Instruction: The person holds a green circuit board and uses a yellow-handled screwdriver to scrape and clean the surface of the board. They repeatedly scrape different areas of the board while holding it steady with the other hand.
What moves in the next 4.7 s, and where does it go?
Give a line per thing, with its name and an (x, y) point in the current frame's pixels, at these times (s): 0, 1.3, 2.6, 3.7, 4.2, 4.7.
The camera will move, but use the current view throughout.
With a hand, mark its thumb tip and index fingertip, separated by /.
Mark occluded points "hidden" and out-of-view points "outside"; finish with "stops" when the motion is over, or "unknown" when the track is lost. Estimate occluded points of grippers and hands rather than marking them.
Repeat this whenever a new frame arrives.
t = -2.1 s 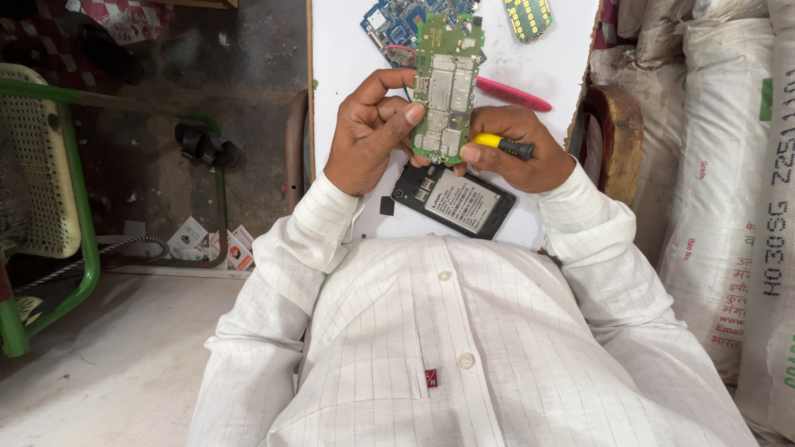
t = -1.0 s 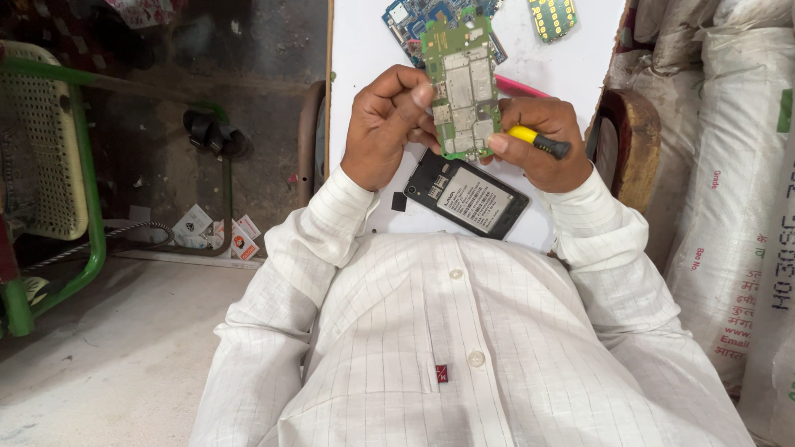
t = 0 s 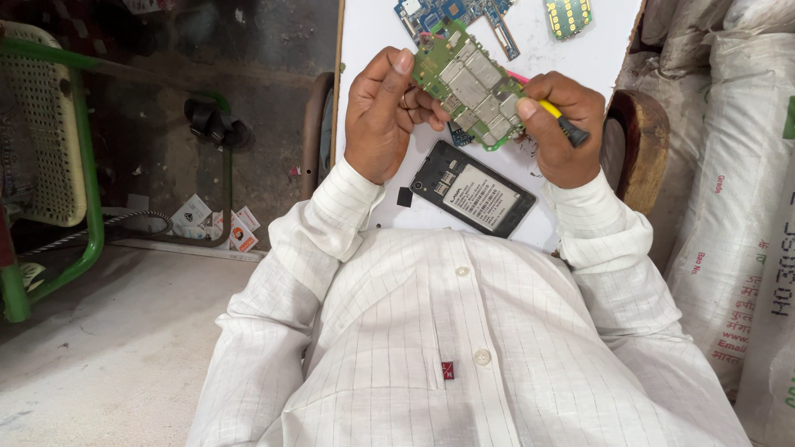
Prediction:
green circuit board: (470, 87) (483, 90) (481, 97) (478, 104) (476, 112) (484, 105)
left hand: (402, 60)/(419, 80) (417, 61)/(433, 78) (426, 77)/(428, 66) (415, 74)/(443, 68) (418, 76)/(428, 83) (418, 74)/(444, 65)
right hand: (525, 105)/(523, 111) (527, 99)/(525, 109) (517, 110)/(523, 119) (517, 112)/(523, 120) (513, 118)/(521, 127) (521, 109)/(528, 120)

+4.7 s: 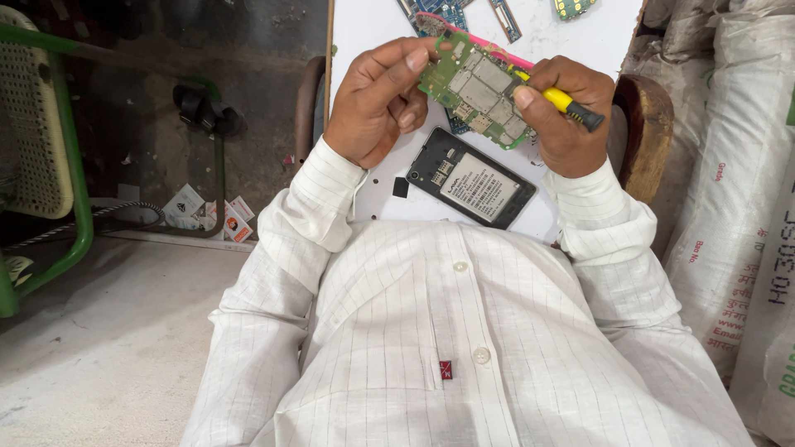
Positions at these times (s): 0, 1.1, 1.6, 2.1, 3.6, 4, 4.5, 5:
green circuit board: (482, 91) (436, 74) (423, 70) (420, 64) (463, 87) (454, 83) (469, 85) (446, 66)
yellow-handled screwdriver: (553, 96) hidden hidden hidden (545, 119) (551, 103) (555, 100) (589, 111)
left hand: (413, 58)/(441, 49) (387, 55)/(397, 71) (370, 53)/(383, 70) (369, 54)/(382, 65) (426, 74)/(442, 64) (425, 74)/(441, 54) (446, 83)/(456, 59) (406, 53)/(421, 35)
right hand: (521, 95)/(527, 107) outside/(454, 396) unknown

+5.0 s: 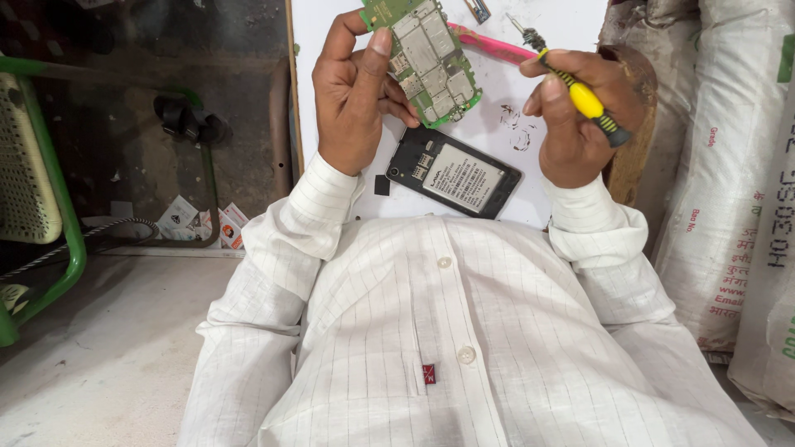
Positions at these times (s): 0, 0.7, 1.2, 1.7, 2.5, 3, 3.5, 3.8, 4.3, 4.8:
green circuit board: (422, 52) (429, 56) (425, 56) (428, 59) (440, 47) (438, 48) (452, 37) (450, 37) (452, 36) (456, 41)
yellow-handled screwdriver: (574, 87) (522, 91) (513, 99) (512, 106) (517, 102) (517, 94) (524, 104) (523, 104) (524, 102) (542, 96)
left hand: (379, 42)/(394, 23) (378, 40)/(393, 18) (377, 42)/(392, 20) (384, 47)/(399, 20) (391, 47)/(415, 20) (392, 46)/(413, 40) (404, 53)/(426, 38) (403, 52)/(425, 42) (407, 52)/(426, 39) (409, 54)/(431, 54)
right hand: (553, 80)/(558, 60) (487, 102)/(494, 73) (475, 112)/(482, 84) (468, 121)/(483, 93) (477, 112)/(489, 92) (477, 113)/(491, 85) (485, 97)/(495, 103) (484, 96)/(496, 105) (488, 94)/(497, 105) (512, 82)/(508, 97)

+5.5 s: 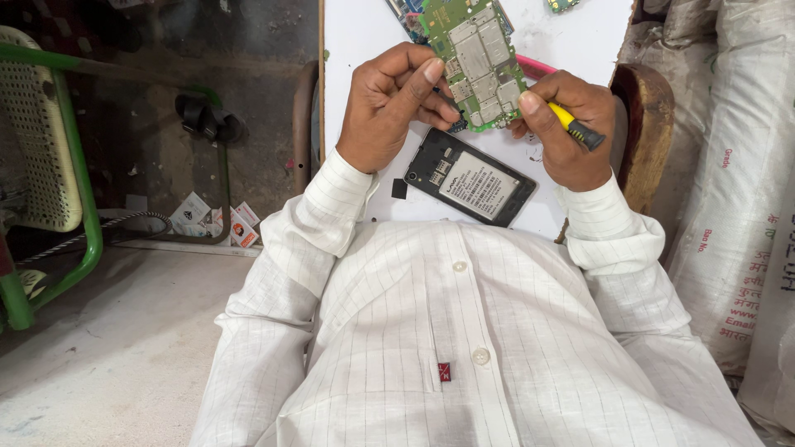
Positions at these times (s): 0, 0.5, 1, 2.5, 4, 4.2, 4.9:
left hand: (432, 68)/(447, 73) (430, 67)/(450, 72) (432, 70)/(449, 69) (440, 81)/(452, 60) (439, 77)/(446, 61) (438, 78)/(443, 70) (440, 79)/(439, 37)

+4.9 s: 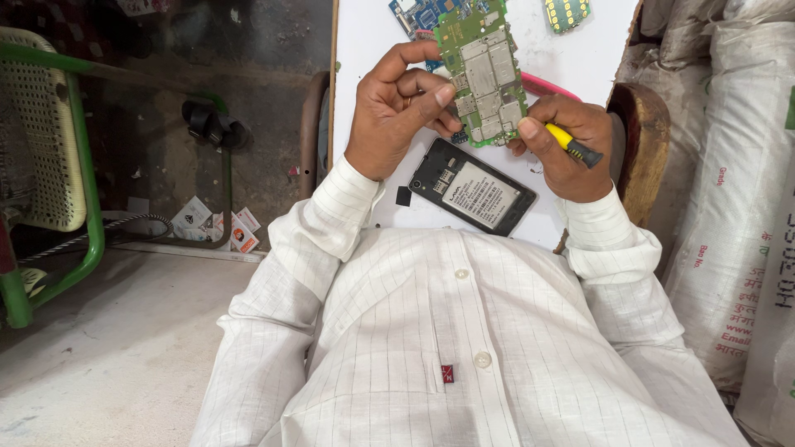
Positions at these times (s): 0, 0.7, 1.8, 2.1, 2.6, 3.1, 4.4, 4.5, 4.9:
green circuit board: (482, 71) (486, 76) (480, 87) (471, 100) (472, 120) (468, 120) (467, 113) (467, 114) (470, 118)
yellow-handled screwdriver: (555, 133) (564, 131) (556, 142) (533, 146) (595, 119) (568, 126) (565, 154) (552, 147) (541, 140)
left hand: (444, 93)/(444, 52) (431, 77)/(437, 39) (442, 108)/(430, 48) (451, 114)/(436, 42) (455, 109)/(468, 77) (450, 108)/(463, 84) (462, 114)/(465, 92) (462, 114)/(464, 93) (466, 121)/(472, 96)
right hand: (525, 124)/(523, 135) (538, 119)/(530, 131) (529, 133)/(526, 146) (506, 147)/(507, 150) (580, 128)/(576, 95) (543, 125)/(551, 99) (538, 140)/(553, 126) (526, 137)/(543, 120) (516, 128)/(531, 111)

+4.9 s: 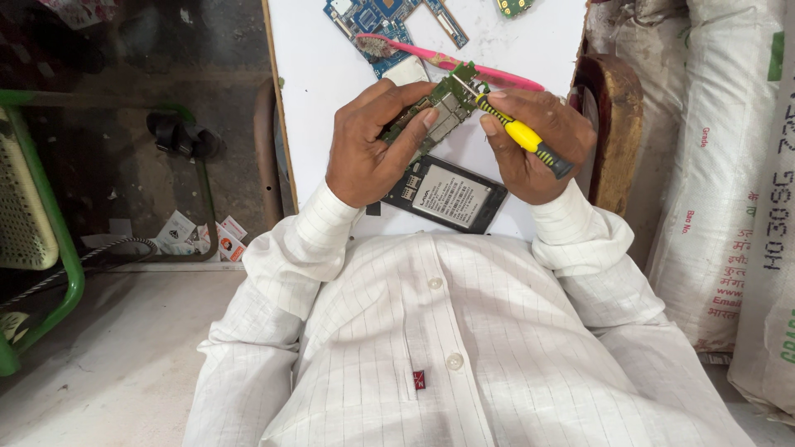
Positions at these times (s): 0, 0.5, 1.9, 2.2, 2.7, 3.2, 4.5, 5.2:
green circuit board: (435, 112) (421, 99) (418, 95) (413, 96) (409, 91) (420, 99) (430, 92) (427, 88)
yellow-handled screwdriver: (512, 127) (529, 142) (537, 122) (519, 131) (523, 131) (523, 131) (507, 97) (544, 98)
left hand: (431, 115)/(434, 87) (412, 100)/(412, 75) (405, 102)/(403, 72) (400, 103)/(399, 69) (395, 95)/(394, 59) (409, 101)/(405, 68) (424, 107)/(421, 72) (420, 102)/(414, 73)
right hand: (485, 117)/(498, 97) (499, 132)/(514, 110) (511, 108)/(518, 96) (489, 114)/(503, 102) (494, 111)/(508, 98) (492, 116)/(508, 97) (472, 81)/(484, 59) (506, 82)/(521, 63)

